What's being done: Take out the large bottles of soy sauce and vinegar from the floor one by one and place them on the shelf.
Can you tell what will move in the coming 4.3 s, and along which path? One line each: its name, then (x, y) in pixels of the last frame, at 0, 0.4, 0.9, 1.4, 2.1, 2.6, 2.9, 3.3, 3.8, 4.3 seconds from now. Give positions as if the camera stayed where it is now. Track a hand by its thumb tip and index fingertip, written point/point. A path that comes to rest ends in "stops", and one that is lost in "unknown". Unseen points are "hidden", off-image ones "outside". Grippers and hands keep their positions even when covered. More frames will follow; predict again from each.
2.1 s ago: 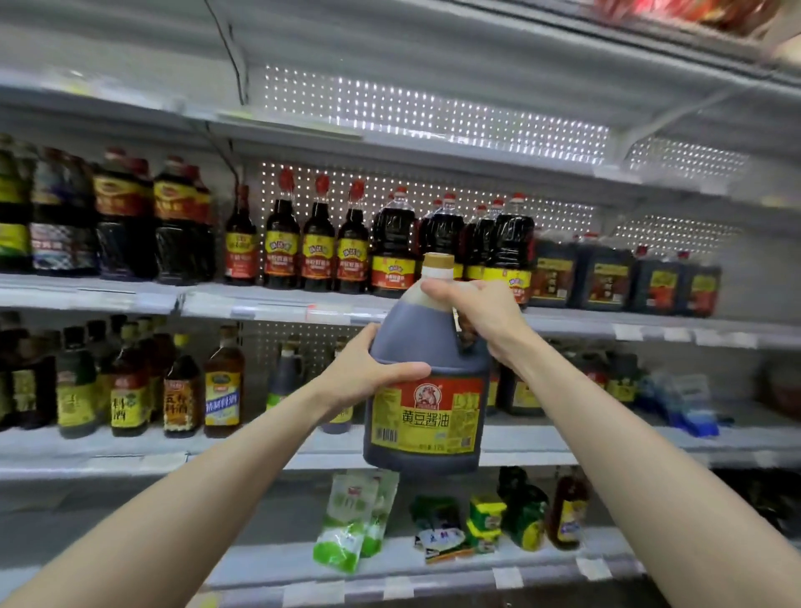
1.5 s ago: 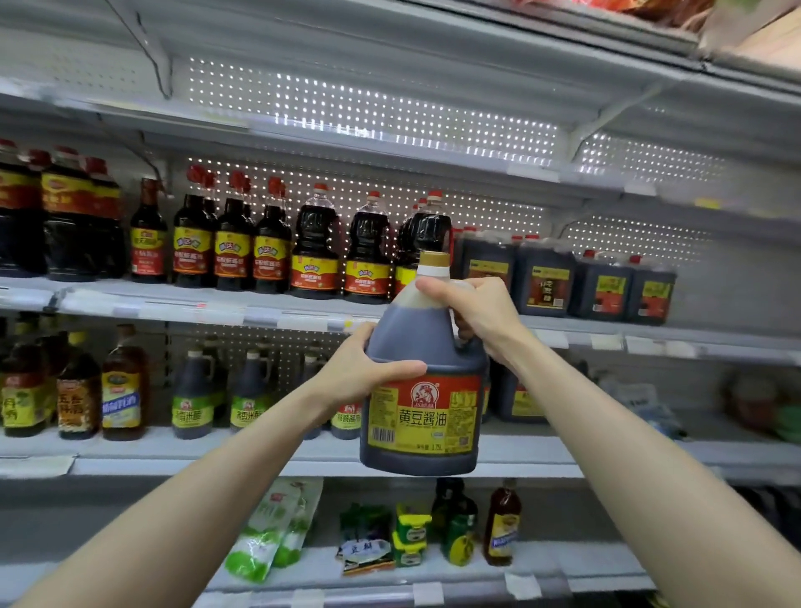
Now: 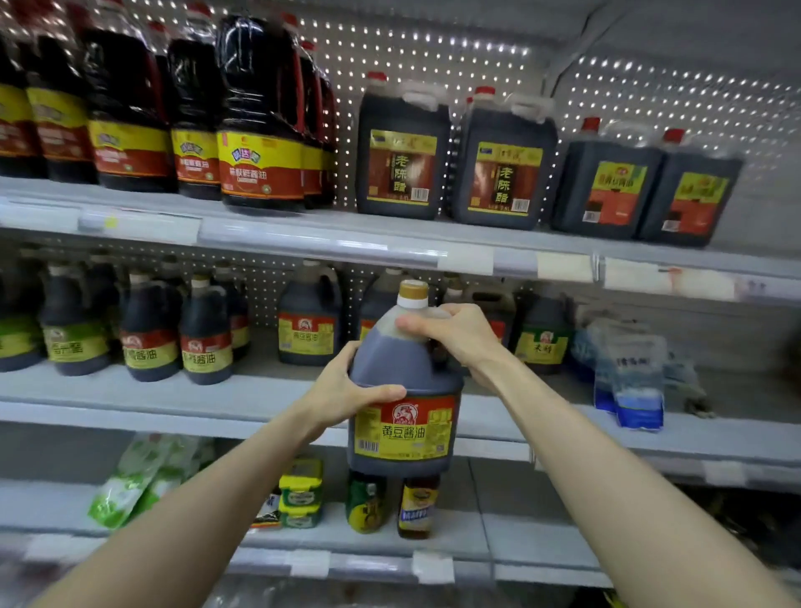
rounded soy sauce jug with gold cap: (405, 391) (385, 360) (380, 356) (382, 358) (385, 351) (385, 345) (385, 343) stops
left hand: (410, 393)/(383, 350) (386, 360)/(370, 330) (382, 357)/(365, 330) (365, 351)/(348, 330) (361, 346)/(351, 328) (361, 339)/(350, 323) (362, 338)/(351, 320) stops
right hand: (395, 318)/(409, 323) (383, 308)/(395, 307) (384, 312)/(393, 309) (395, 344)/(421, 337) (404, 348)/(422, 336) (404, 342)/(422, 330) stops

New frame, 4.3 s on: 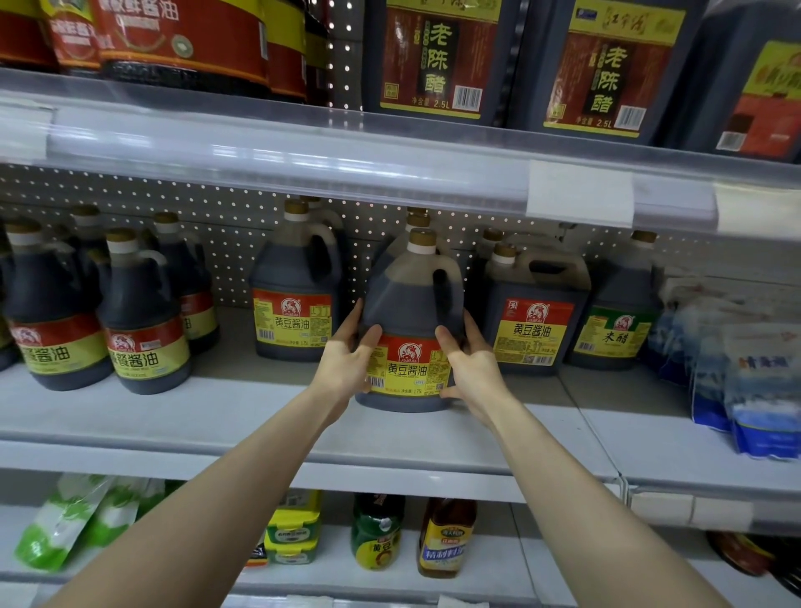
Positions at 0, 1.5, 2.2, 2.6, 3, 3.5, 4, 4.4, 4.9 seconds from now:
left hand: (376, 324)/(358, 295) outside outside outside outside outside unknown
right hand: (439, 327)/(463, 307) outside outside outside outside outside unknown

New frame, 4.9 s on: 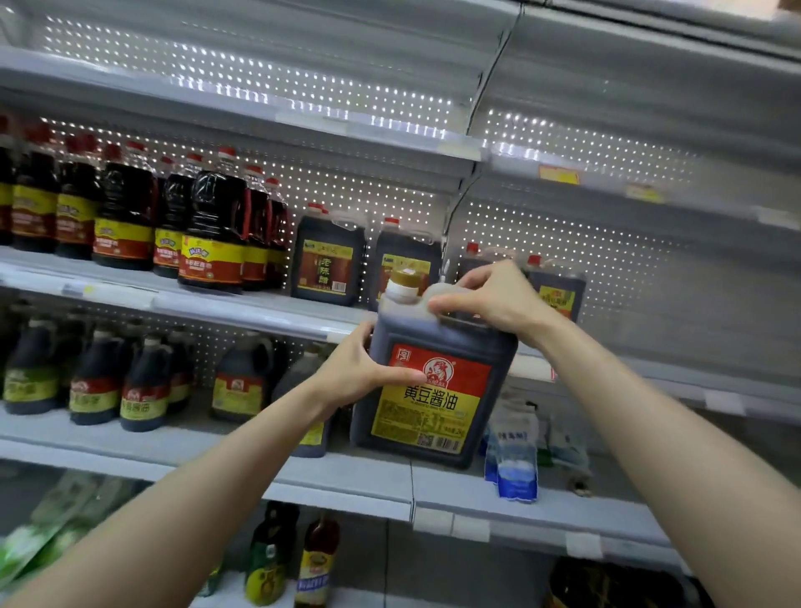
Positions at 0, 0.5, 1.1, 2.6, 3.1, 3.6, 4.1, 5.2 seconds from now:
square soy sauce jug with gold cap: (433, 376) (425, 434) (378, 431) (382, 435) (382, 430) (384, 423) (384, 419) (385, 415)
left hand: (426, 376)/(402, 327) (414, 442)/(395, 404) (370, 439)/(362, 412) (361, 433)/(359, 418) (361, 427)/(356, 415) (364, 418)/(353, 405) stops
right hand: (425, 301)/(443, 304) (418, 384)/(427, 383) (372, 395)/(384, 391) (402, 428)/(413, 427) (403, 423)/(418, 426) (404, 416)/(412, 419) (404, 411)/(411, 414) (405, 407)/(415, 413)

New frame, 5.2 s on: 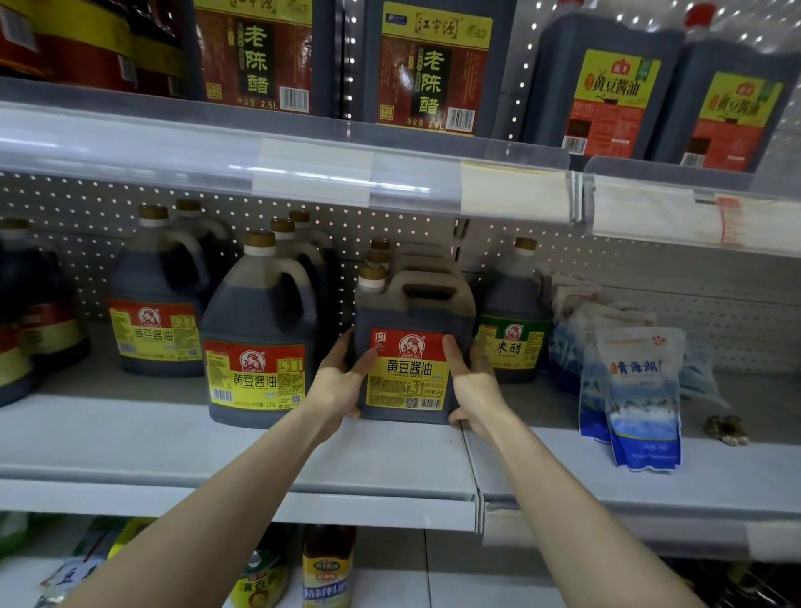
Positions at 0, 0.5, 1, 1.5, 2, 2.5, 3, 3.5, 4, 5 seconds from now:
left hand: (375, 348)/(358, 324) (374, 347)/(357, 325) (374, 346)/(357, 325) (382, 354)/(360, 334) (498, 572)/(450, 513) outside outside outside outside unknown
right hand: (447, 332)/(460, 337) (448, 333)/(463, 337) (446, 332)/(461, 335) (440, 343)/(457, 339) (567, 525)/(552, 507) outside outside outside outside unknown

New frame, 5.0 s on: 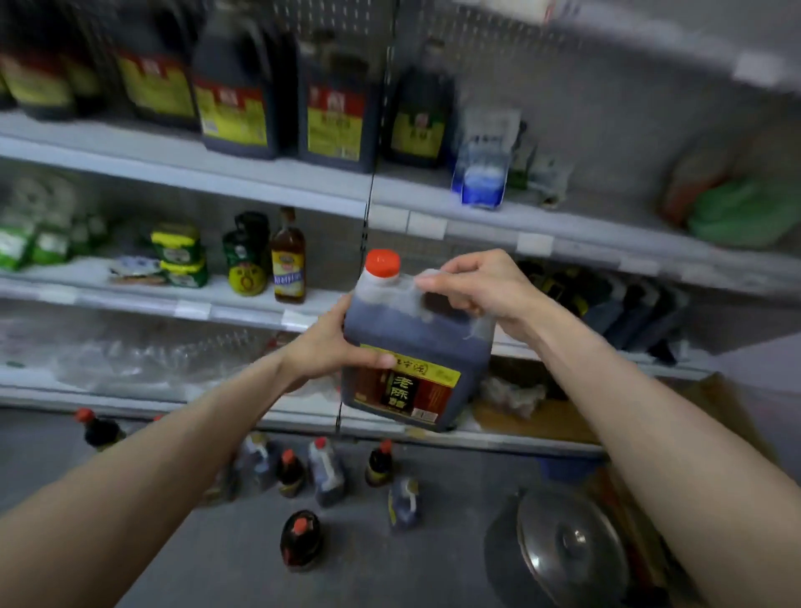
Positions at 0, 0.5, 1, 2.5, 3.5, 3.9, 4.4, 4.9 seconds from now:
square vinegar jug with red cap: (417, 347) outside outside outside outside outside outside outside
left hand: (389, 371)/(380, 313) outside outside outside outside outside outside outside
right hand: (413, 284)/(429, 292) outside unknown

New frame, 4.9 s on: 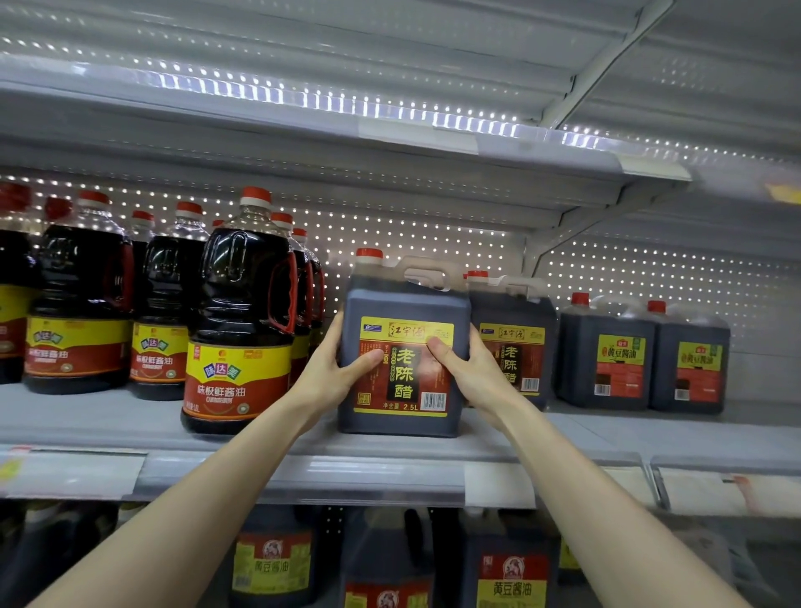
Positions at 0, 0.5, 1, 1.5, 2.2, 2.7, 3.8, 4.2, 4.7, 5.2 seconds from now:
left hand: (379, 349)/(360, 304) (378, 349)/(360, 310) (378, 348)/(358, 309) (377, 347)/(358, 312) (378, 348)/(358, 310) (378, 348)/(358, 312) (377, 347)/(364, 318) (377, 347)/(361, 317) (373, 351)/(352, 316) (393, 375)/(368, 342)
right hand: (431, 337)/(443, 316) (427, 335)/(440, 316) (427, 337)/(439, 319) (425, 337)/(437, 321) (425, 337)/(440, 321) (427, 338)/(439, 322) (425, 335)/(439, 322) (425, 335)/(439, 322) (427, 340)/(449, 323) (473, 373)/(486, 347)

